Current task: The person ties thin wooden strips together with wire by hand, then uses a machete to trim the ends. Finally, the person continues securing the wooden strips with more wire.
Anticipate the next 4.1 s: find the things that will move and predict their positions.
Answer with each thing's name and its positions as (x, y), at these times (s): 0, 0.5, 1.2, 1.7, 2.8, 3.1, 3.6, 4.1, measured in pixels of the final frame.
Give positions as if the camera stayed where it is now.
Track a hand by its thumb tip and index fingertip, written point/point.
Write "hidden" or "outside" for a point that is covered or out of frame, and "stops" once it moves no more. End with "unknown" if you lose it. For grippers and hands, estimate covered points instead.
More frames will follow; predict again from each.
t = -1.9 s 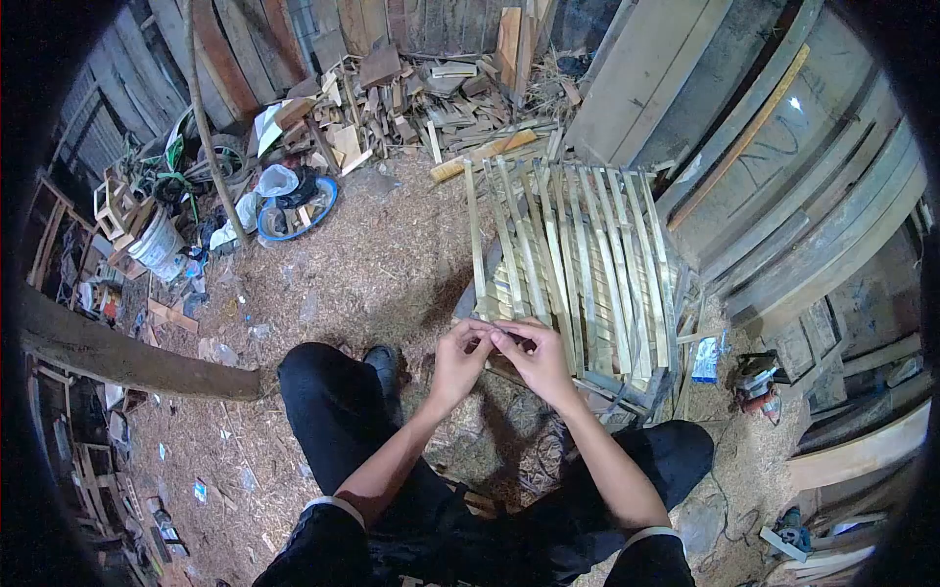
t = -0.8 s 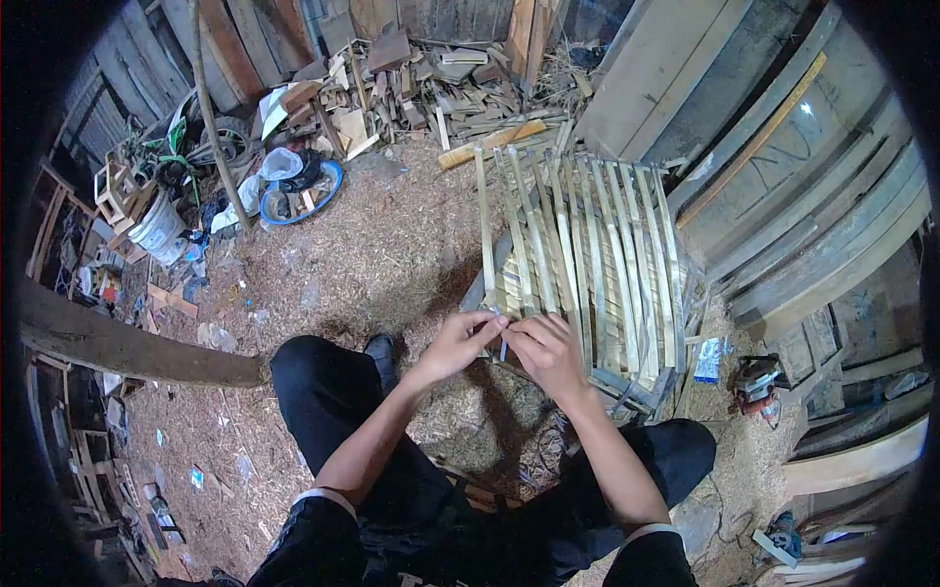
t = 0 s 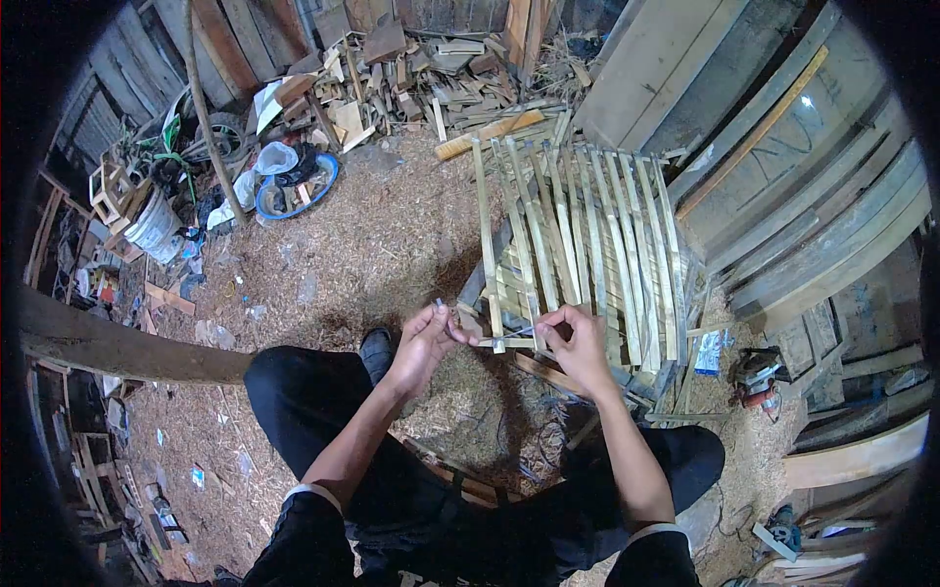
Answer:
left hand: (439, 305)/(454, 325) (485, 335)/(479, 328) (478, 359)/(484, 344) (474, 367)/(480, 351) (484, 352)/(476, 346) (483, 350)/(476, 344) (493, 338)/(494, 340) (494, 339)/(492, 341)
right hand: (543, 327)/(551, 328) (513, 332)/(515, 324) (509, 346)/(520, 346) (517, 348)/(525, 350) (510, 345)/(534, 357) (517, 349)/(539, 355) (523, 321)/(519, 329) (513, 317)/(510, 327)

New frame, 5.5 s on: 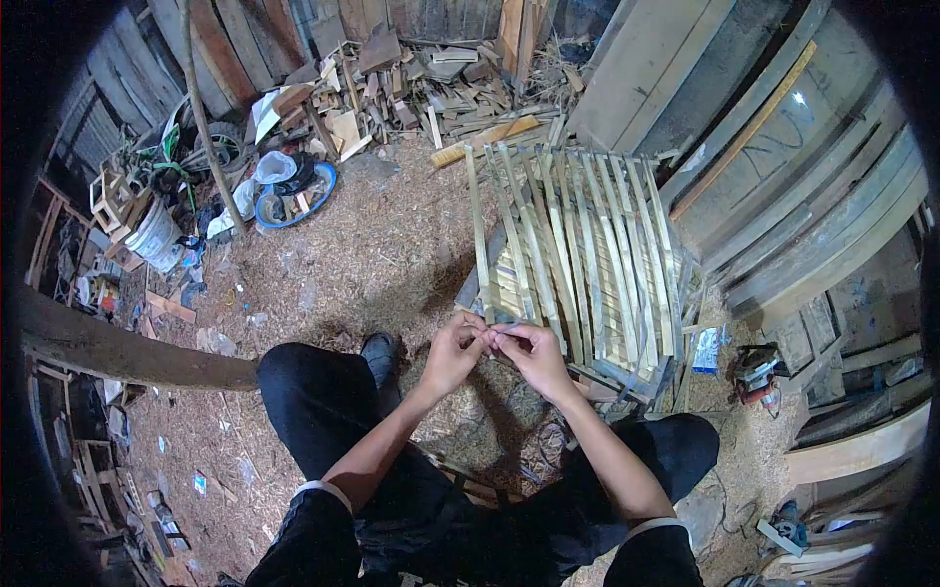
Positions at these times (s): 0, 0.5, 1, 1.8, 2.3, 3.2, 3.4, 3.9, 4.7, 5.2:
thin pale tying wire: (489, 332) (491, 345) (495, 346) (497, 381) (495, 372) (497, 364) (495, 364) (496, 361) (493, 350) (494, 346)
left hand: (489, 334)/(483, 330) (469, 323)/(459, 303) (471, 346)/(473, 324) (470, 340)/(471, 334) (481, 362)/(485, 357) (495, 364)/(501, 360) (497, 365)/(500, 364) (492, 364)/(498, 359) (471, 339)/(468, 333) (474, 335)/(472, 332)
right hand: (497, 338)/(493, 331) (507, 343)/(502, 328) (512, 355)/(510, 337) (509, 381)/(506, 373) (512, 389)/(505, 377) (506, 384)/(505, 375) (506, 372)/(513, 362) (507, 374)/(511, 371) (508, 372)/(517, 361) (518, 346)/(525, 349)

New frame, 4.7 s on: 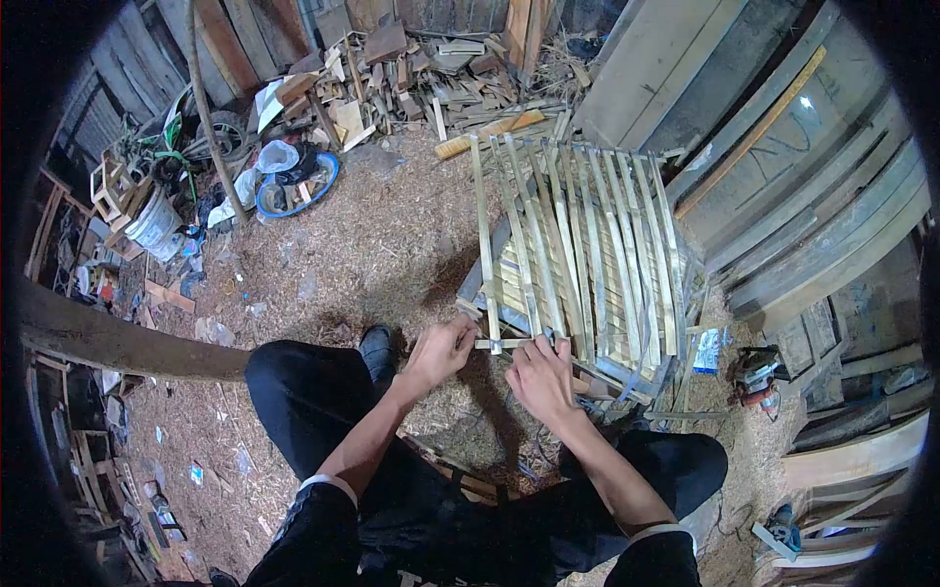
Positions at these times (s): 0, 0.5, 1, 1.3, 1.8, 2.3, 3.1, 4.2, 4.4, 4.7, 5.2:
thin pale tying wire: (495, 345) (496, 341) (493, 334) (491, 333) (488, 325) (494, 324) (497, 321) (490, 330) (493, 325) (491, 326) (489, 336)
left hand: (472, 334)/(470, 328) (476, 329)/(474, 326) (493, 325)/(492, 322) (484, 312)/(485, 313) (481, 312)/(479, 315) (489, 323)/(488, 317) (492, 329)/(493, 320) (491, 332)/(492, 323) (491, 334)/(490, 323) (485, 329)/(488, 321) (464, 299)/(470, 305)
right hand: (509, 368)/(519, 357) (521, 342)/(528, 345) (510, 323)/(506, 330) (507, 317)/(505, 329) (495, 323)/(501, 335) (506, 319)/(501, 316) (503, 323)/(499, 314) (505, 336)/(500, 328) (504, 339)/(504, 331) (501, 342)/(498, 336) (515, 347)/(507, 342)

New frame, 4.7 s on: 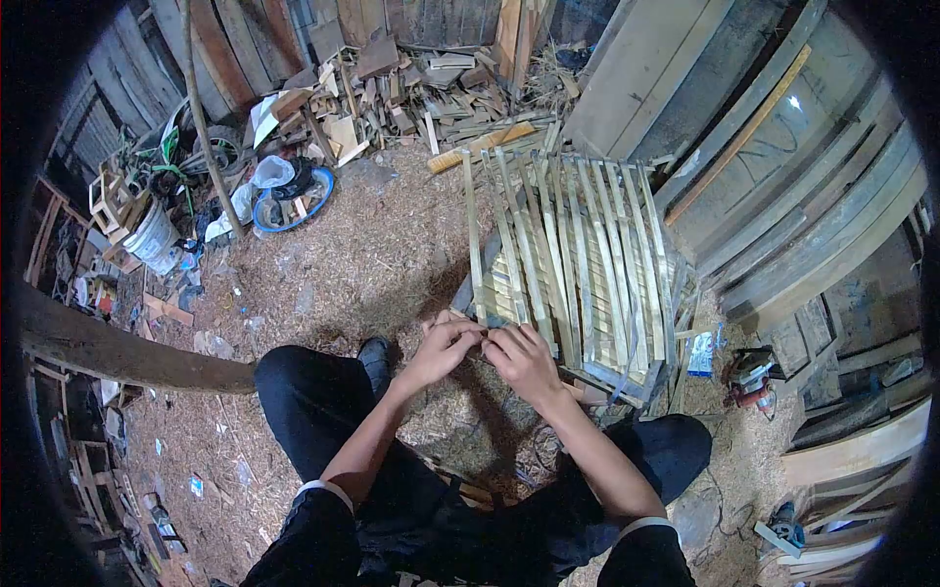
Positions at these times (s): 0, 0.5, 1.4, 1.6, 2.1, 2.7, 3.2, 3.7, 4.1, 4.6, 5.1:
thin pale tying wire: (483, 335) (481, 345) (482, 352) (483, 351) (487, 349) (486, 352) (486, 355) (487, 347) (486, 346) (486, 336) (485, 346)
left hand: (477, 338)/(480, 330) (456, 310)/(462, 316) (471, 319)/(470, 326) (470, 318)/(469, 325) (477, 342)/(469, 306) (476, 356)/(469, 348) (482, 367)/(474, 357) (473, 353)/(467, 349) (470, 352)/(463, 353) (471, 334)/(474, 338) (466, 338)/(464, 345)
right hand: (493, 350)/(490, 345) (507, 355)/(499, 350) (495, 349)/(496, 348) (502, 350)/(501, 351) (500, 341)/(505, 333) (500, 351)/(505, 348) (497, 350)/(503, 347) (503, 346)/(512, 340) (502, 349)/(510, 343) (496, 330)/(499, 329) (492, 338)/(498, 334)

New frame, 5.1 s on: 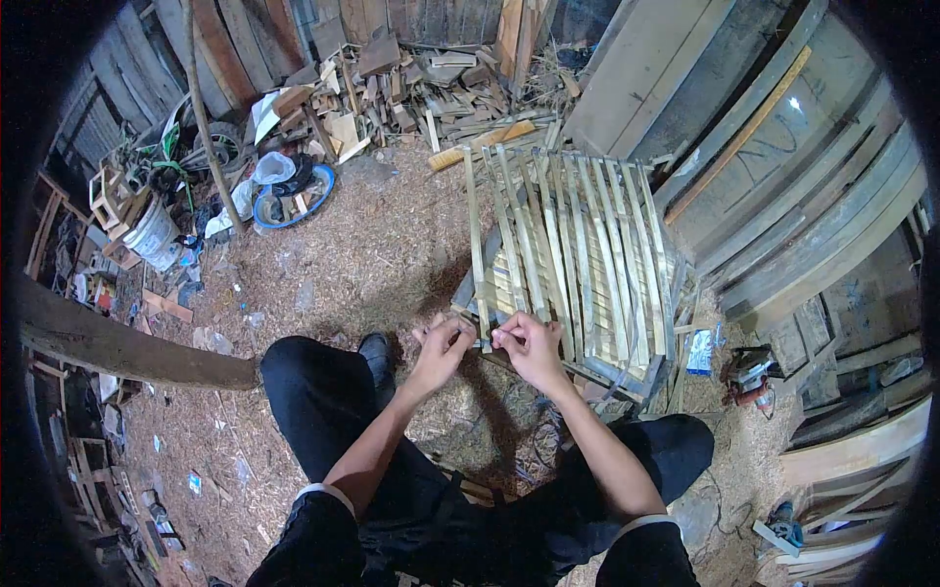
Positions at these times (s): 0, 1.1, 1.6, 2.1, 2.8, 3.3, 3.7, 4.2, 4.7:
left hand: (467, 333)/(465, 339) (488, 336)/(482, 332) (486, 338)/(474, 310) (483, 339)/(479, 304) (477, 337)/(477, 331) (458, 346)/(448, 341) (467, 352)/(458, 345) (473, 355)/(460, 353) (462, 352)/(452, 348)
right hand: (493, 333)/(499, 329) (492, 336)/(490, 328) (489, 335)/(486, 331) (497, 344)/(495, 336) (495, 344)/(495, 337) (512, 357)/(511, 353) (508, 348)/(515, 340) (501, 349)/(511, 343) (511, 348)/(519, 337)

